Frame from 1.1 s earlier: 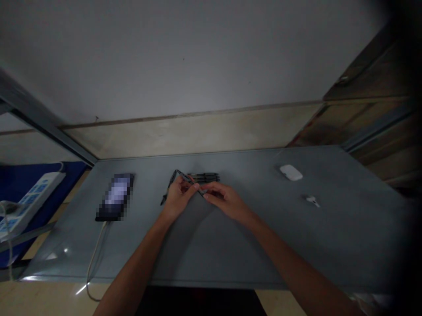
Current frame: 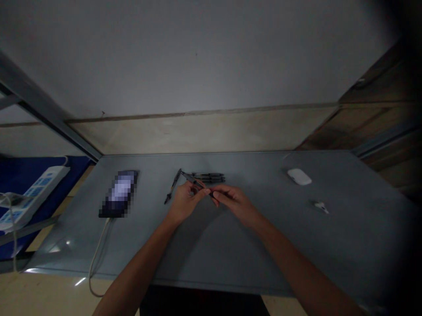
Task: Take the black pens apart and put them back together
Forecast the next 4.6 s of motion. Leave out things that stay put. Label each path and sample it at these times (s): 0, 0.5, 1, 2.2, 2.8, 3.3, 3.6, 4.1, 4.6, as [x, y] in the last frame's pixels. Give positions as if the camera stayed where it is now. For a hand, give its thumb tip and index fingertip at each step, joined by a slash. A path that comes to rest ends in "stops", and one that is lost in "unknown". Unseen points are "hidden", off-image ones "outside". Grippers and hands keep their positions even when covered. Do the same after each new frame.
black pen: [198, 185] [206, 184] [228, 189] [236, 188] stops
left hand: [209, 188]/[205, 190] [199, 179]/[201, 185] [221, 201]/[220, 208] [211, 195]/[219, 198] stops
right hand: [212, 192]/[209, 197] [225, 180]/[221, 180] [242, 170]/[225, 179] [252, 173]/[252, 185] stops

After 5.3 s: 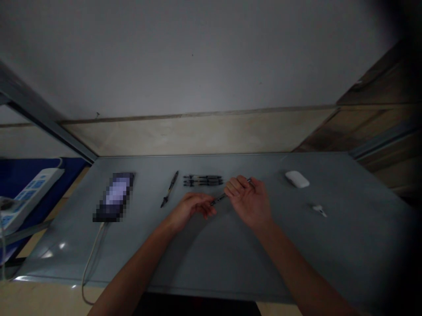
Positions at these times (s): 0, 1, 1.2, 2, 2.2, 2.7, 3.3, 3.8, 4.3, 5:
black pen: [232, 191] [233, 192] [232, 191] [231, 193] [232, 192] [230, 190] [195, 182] [182, 176] [165, 182] [166, 181]
left hand: [209, 198]/[216, 201] [208, 198]/[217, 200] [208, 199]/[217, 200] [210, 200]/[217, 202] [211, 200]/[218, 202] [205, 189]/[215, 201] [187, 178]/[194, 180] [184, 175]/[189, 180] [167, 182]/[167, 182] [177, 179]/[175, 179]
right hand: [249, 175]/[249, 188] [252, 174]/[251, 190] [252, 174]/[251, 190] [248, 173]/[249, 191] [251, 171]/[249, 190] [253, 170]/[244, 188] [214, 187]/[217, 204] [204, 197]/[207, 212] [208, 195]/[210, 208] [211, 194]/[206, 187]

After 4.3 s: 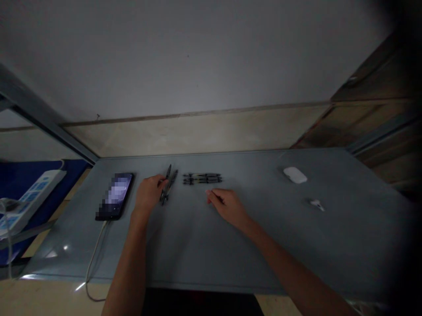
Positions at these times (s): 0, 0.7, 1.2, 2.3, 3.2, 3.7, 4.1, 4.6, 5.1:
black pen: [202, 183] [202, 183] [204, 188] [203, 188] [203, 189] [203, 190] [200, 193] [189, 188] [190, 190]
left hand: [167, 180]/[167, 181] [177, 177]/[174, 177] [202, 194]/[201, 191] [203, 190]/[200, 192] [204, 192]/[202, 193] [206, 194]/[208, 190] [205, 193]/[204, 193] [194, 186]/[193, 189] [196, 186]/[194, 190]
right hand: [207, 192]/[210, 205] [211, 191]/[205, 184] [210, 193]/[207, 190] [211, 190]/[211, 191] [212, 188]/[211, 191] [214, 188]/[209, 188] [214, 188]/[211, 188] [230, 174]/[226, 174] [229, 176]/[225, 177]

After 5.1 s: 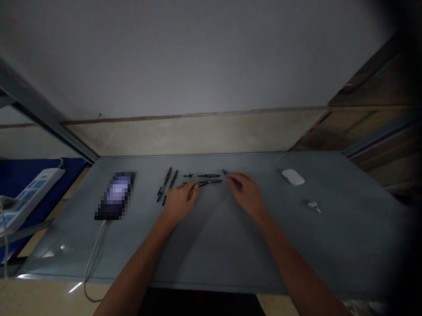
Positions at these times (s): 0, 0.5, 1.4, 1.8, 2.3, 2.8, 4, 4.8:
left hand: [197, 186]/[195, 191] [205, 192]/[197, 197] [200, 185]/[199, 194] [199, 182]/[198, 194] [198, 182]/[197, 189] [198, 183]/[197, 192] [206, 189]/[200, 191] [207, 190]/[200, 192]
right hand: [229, 177]/[225, 178] [225, 177]/[207, 186] stops

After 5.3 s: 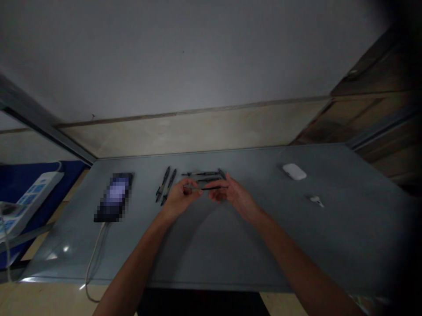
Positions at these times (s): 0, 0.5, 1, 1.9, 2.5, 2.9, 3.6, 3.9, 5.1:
black pen: [189, 189] [185, 190] [185, 190] [187, 190] [191, 195] [198, 198] [189, 192] stops
left hand: [205, 189]/[198, 190] [199, 182]/[195, 199] [200, 182]/[196, 193] [204, 188]/[198, 191] [203, 190]/[200, 196] [206, 195]/[202, 200] [197, 186]/[198, 185] stops
right hand: [226, 173]/[207, 187] [225, 173]/[206, 188] [227, 172]/[207, 186] [225, 173]/[208, 186] [231, 170]/[215, 186] [213, 188]/[202, 192] [226, 179]/[225, 181] [228, 174]/[227, 172] [223, 178]/[221, 174]

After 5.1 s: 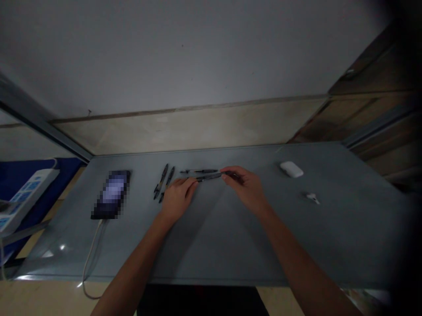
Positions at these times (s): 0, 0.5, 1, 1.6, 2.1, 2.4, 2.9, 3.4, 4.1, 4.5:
black pen: [189, 188] [200, 191] [204, 193] [207, 189] [205, 194] [200, 186] [206, 191] [208, 190] [191, 181] [192, 178]
left hand: [196, 183]/[197, 183] [207, 195]/[203, 187] [207, 194]/[203, 191] [205, 192]/[203, 190] [205, 196]/[204, 191] [197, 190]/[195, 185] [204, 194]/[202, 194] [208, 193]/[205, 194] [188, 177]/[199, 176] [192, 175]/[195, 179]
right hand: [222, 175]/[220, 171] [210, 183]/[212, 193] [210, 184]/[219, 198] [208, 191]/[208, 192] [208, 186]/[217, 201] [211, 187]/[211, 189] [208, 187]/[214, 196] [209, 183]/[218, 197] [198, 196]/[196, 176] [201, 191]/[203, 196]

